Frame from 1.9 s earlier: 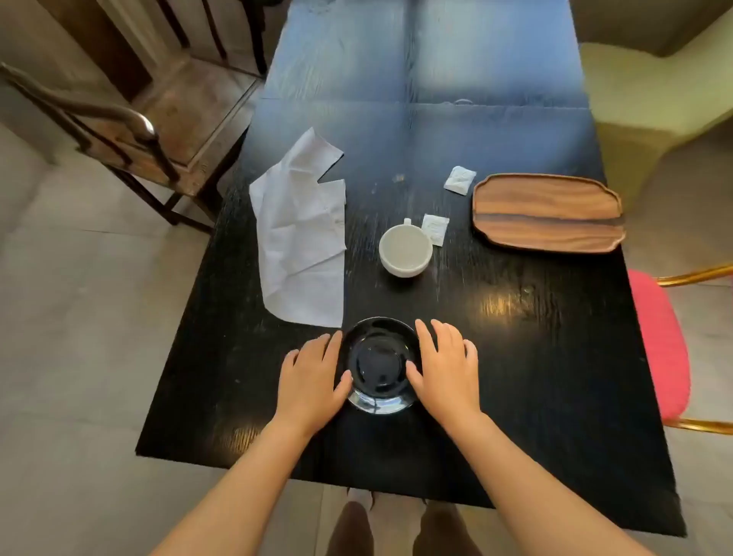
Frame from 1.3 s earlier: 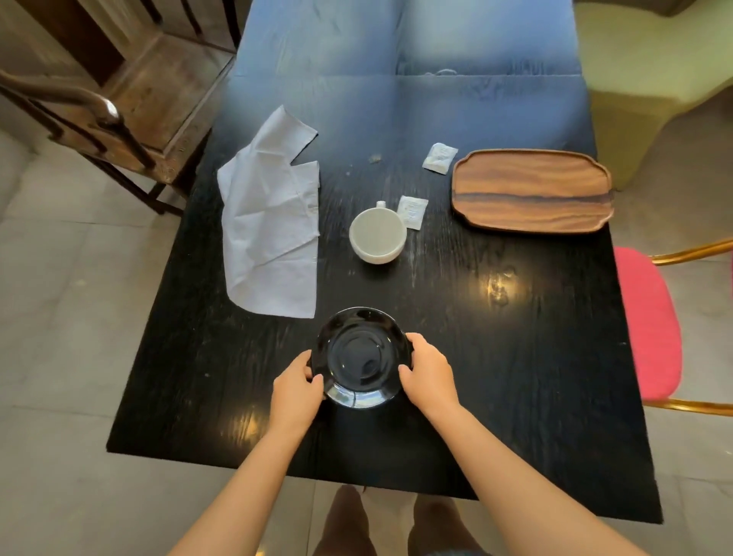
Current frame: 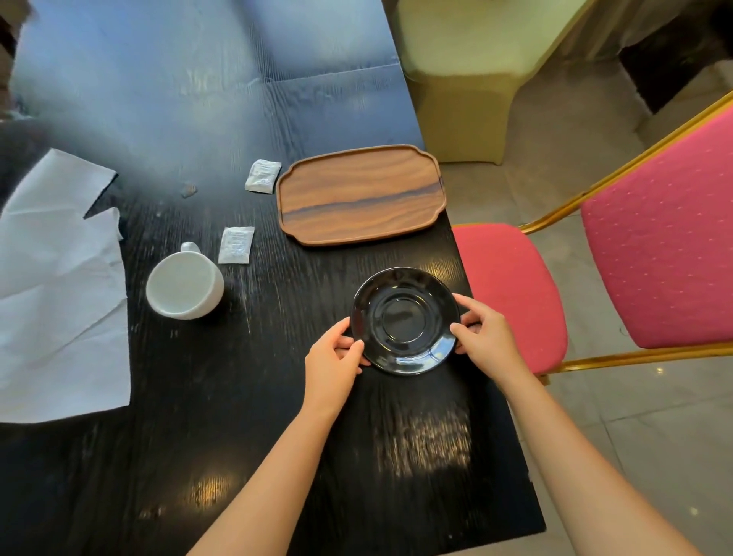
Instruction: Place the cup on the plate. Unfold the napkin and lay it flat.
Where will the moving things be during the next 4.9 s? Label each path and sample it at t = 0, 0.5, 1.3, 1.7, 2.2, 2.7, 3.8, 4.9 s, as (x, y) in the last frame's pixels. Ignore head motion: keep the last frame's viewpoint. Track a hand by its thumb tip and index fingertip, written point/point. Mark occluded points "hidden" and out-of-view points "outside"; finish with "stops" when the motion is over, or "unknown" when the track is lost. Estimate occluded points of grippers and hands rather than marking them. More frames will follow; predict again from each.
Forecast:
white cup: (184, 285) (184, 285) (188, 290) (236, 337) (266, 331) (404, 307) stops
left hand: (358, 343)/(351, 311) (350, 343)/(339, 316) (194, 341)/(187, 308) (213, 381)/(198, 341) (242, 354)/(232, 323) (378, 323)/(371, 294) (390, 331)/(373, 303) outside
right hand: (455, 326)/(446, 291) (468, 310)/(475, 286) (227, 305)/(212, 290) (263, 351)/(255, 334) (290, 335)/(281, 302) (429, 319)/(430, 283) (435, 321)/(435, 287) (94, 447)/(90, 402)

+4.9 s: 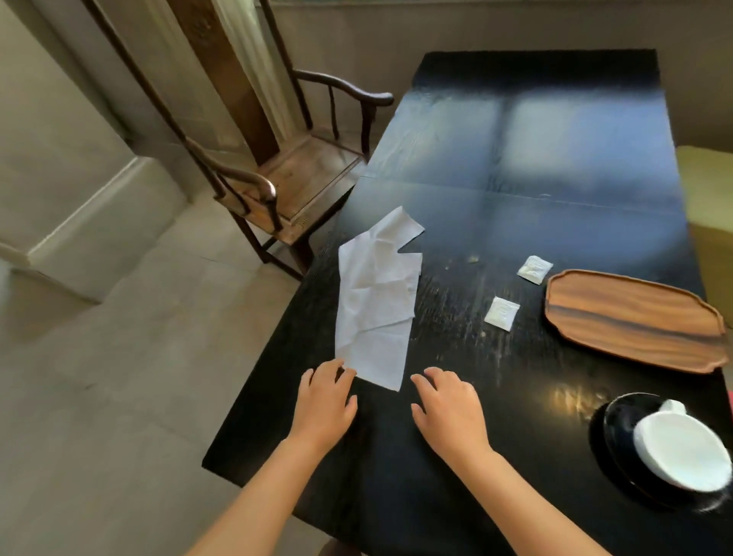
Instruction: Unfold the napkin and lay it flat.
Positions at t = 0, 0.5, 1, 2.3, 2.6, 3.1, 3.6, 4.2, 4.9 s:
white cloth napkin: (377, 298) (369, 285) (324, 294) (326, 324) (350, 389) (353, 409) (346, 409) (352, 398) (359, 399)
left hand: (357, 390)/(355, 361) (335, 348)/(345, 327) (298, 283)/(294, 279) (233, 338)/(238, 342) (238, 448)/(237, 450) (243, 483)/(249, 482) (322, 456)/(325, 414) (342, 468)/(348, 424) (341, 469)/(347, 424)
right hand: (414, 414)/(417, 383) (346, 357)/(337, 328) (318, 292)/(311, 280) (420, 420)/(406, 410) outside/(402, 550) outside (453, 427)/(469, 408) (492, 328)/(473, 320) (436, 410)/(452, 384)

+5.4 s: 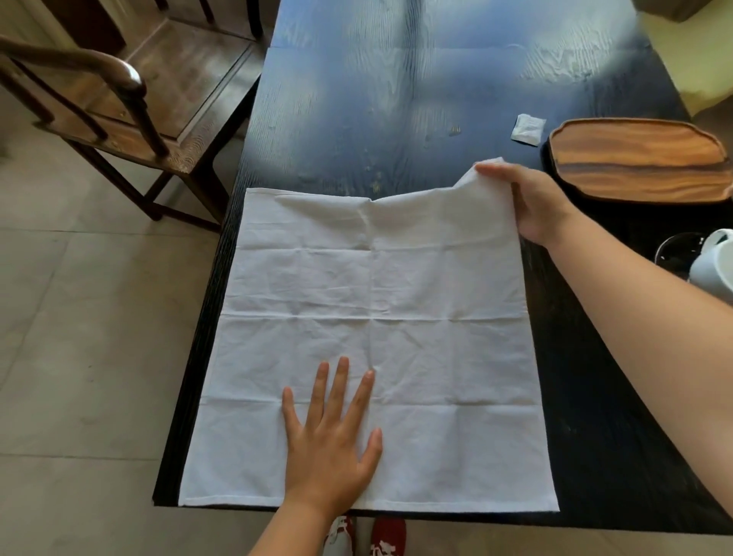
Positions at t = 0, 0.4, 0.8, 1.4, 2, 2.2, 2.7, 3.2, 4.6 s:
left hand: (376, 431)/(365, 373) (375, 430)/(365, 372) (374, 427)/(365, 370) (257, 434)/(239, 379) (337, 353)/(340, 304) (291, 336)/(287, 287) (358, 244)/(359, 206) (314, 218)/(304, 182) (243, 502)/(263, 474)
right hand: (478, 172)/(472, 176) (508, 188)/(515, 166) (403, 430)/(415, 379) (469, 440)/(485, 390) (423, 344)/(425, 302) (476, 348)/(491, 305) (371, 240)/(375, 206) (449, 218)/(462, 181) (498, 519)/(485, 484)

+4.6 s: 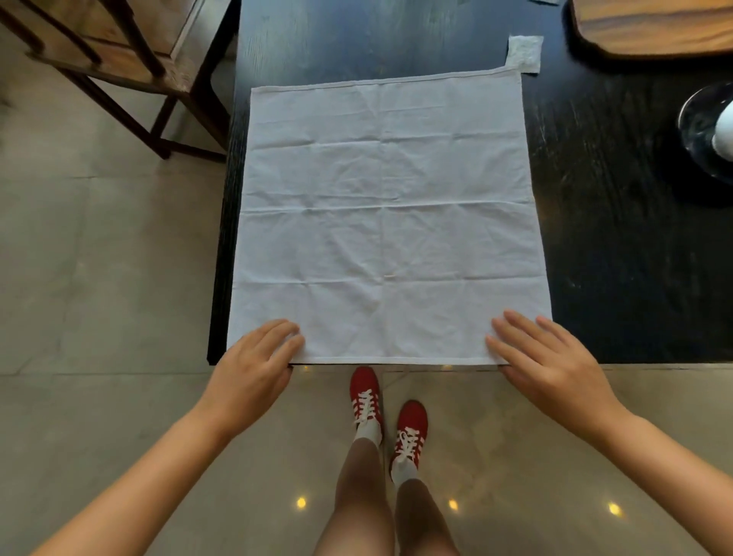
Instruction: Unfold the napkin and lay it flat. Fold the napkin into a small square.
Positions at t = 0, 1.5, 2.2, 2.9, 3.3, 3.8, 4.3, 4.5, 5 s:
white cloth napkin: (386, 216) (384, 209) (382, 200) (395, 231) stops
left hand: (282, 361)/(296, 339) (276, 168)/(279, 170) (277, 139)/(282, 134) (360, 167)/(355, 125) (391, 204)/(390, 166) (382, 199)/(380, 159) (366, 199)/(357, 158) (279, 193)/(249, 160) (426, 280)/(414, 229)
right hand: (503, 359)/(492, 337) (492, 154)/(493, 152) (487, 116)/(483, 121) (468, 160)/(472, 122) (433, 191)/(443, 157) (427, 208)/(456, 168) (485, 259)/(510, 221) (486, 260)/(510, 218) (484, 261)/(504, 217)

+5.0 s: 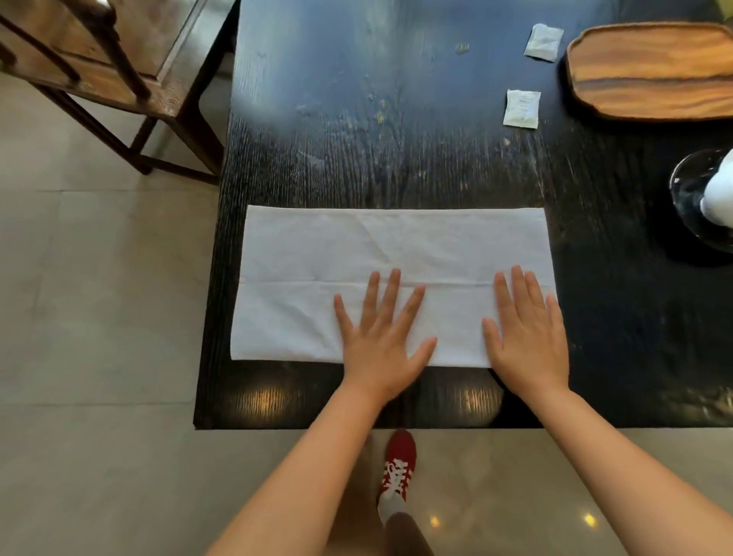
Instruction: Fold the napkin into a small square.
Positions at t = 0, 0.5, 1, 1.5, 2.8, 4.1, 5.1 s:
white cloth napkin: (396, 285) (402, 306) (412, 338) (414, 338) (365, 340) (333, 336) (401, 348)
left hand: (427, 337)/(415, 283) (313, 342)/(290, 295) (378, 371)/(354, 319) (465, 404)/(457, 352) (360, 294)/(364, 290) (246, 309)/(251, 301) (330, 331)/(330, 287)
right hand: (486, 318)/(505, 273) (488, 338)/(504, 291) (555, 369)/(582, 337) (587, 405)/(584, 392) (351, 380)/(347, 371) (264, 399)/(261, 358) (385, 319)/(399, 275)

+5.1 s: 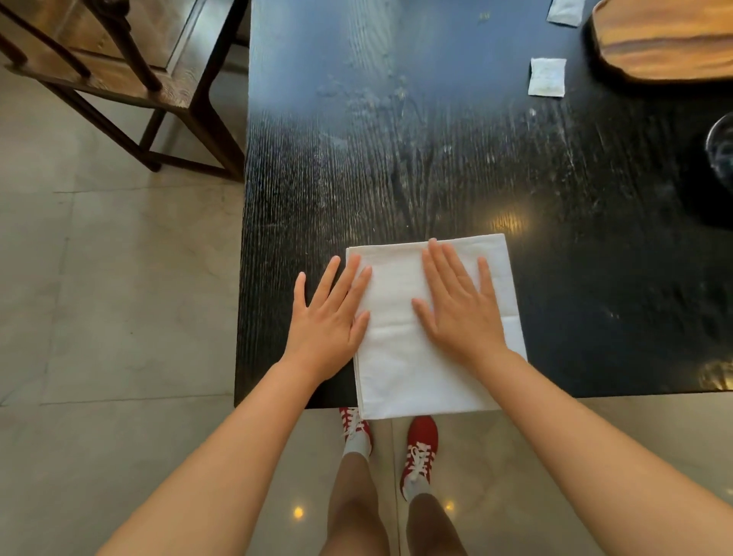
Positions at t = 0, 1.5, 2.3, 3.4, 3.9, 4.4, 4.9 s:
white cloth napkin: (435, 324) (433, 322) (435, 296) (426, 288) (431, 295) (419, 328) (428, 331)
left hand: (364, 310)/(361, 267) (379, 413)/(375, 339) (354, 321)/(356, 318) (416, 290)/(406, 247) (396, 305)/(374, 260) (472, 319)/(452, 252) (478, 335)/(476, 273)
right hand: (418, 296)/(429, 252) (504, 408)/(498, 339) (515, 312)/(517, 327) (437, 294)/(435, 252) (478, 305)/(481, 259) (455, 426)/(459, 382) (470, 411)/(455, 397)

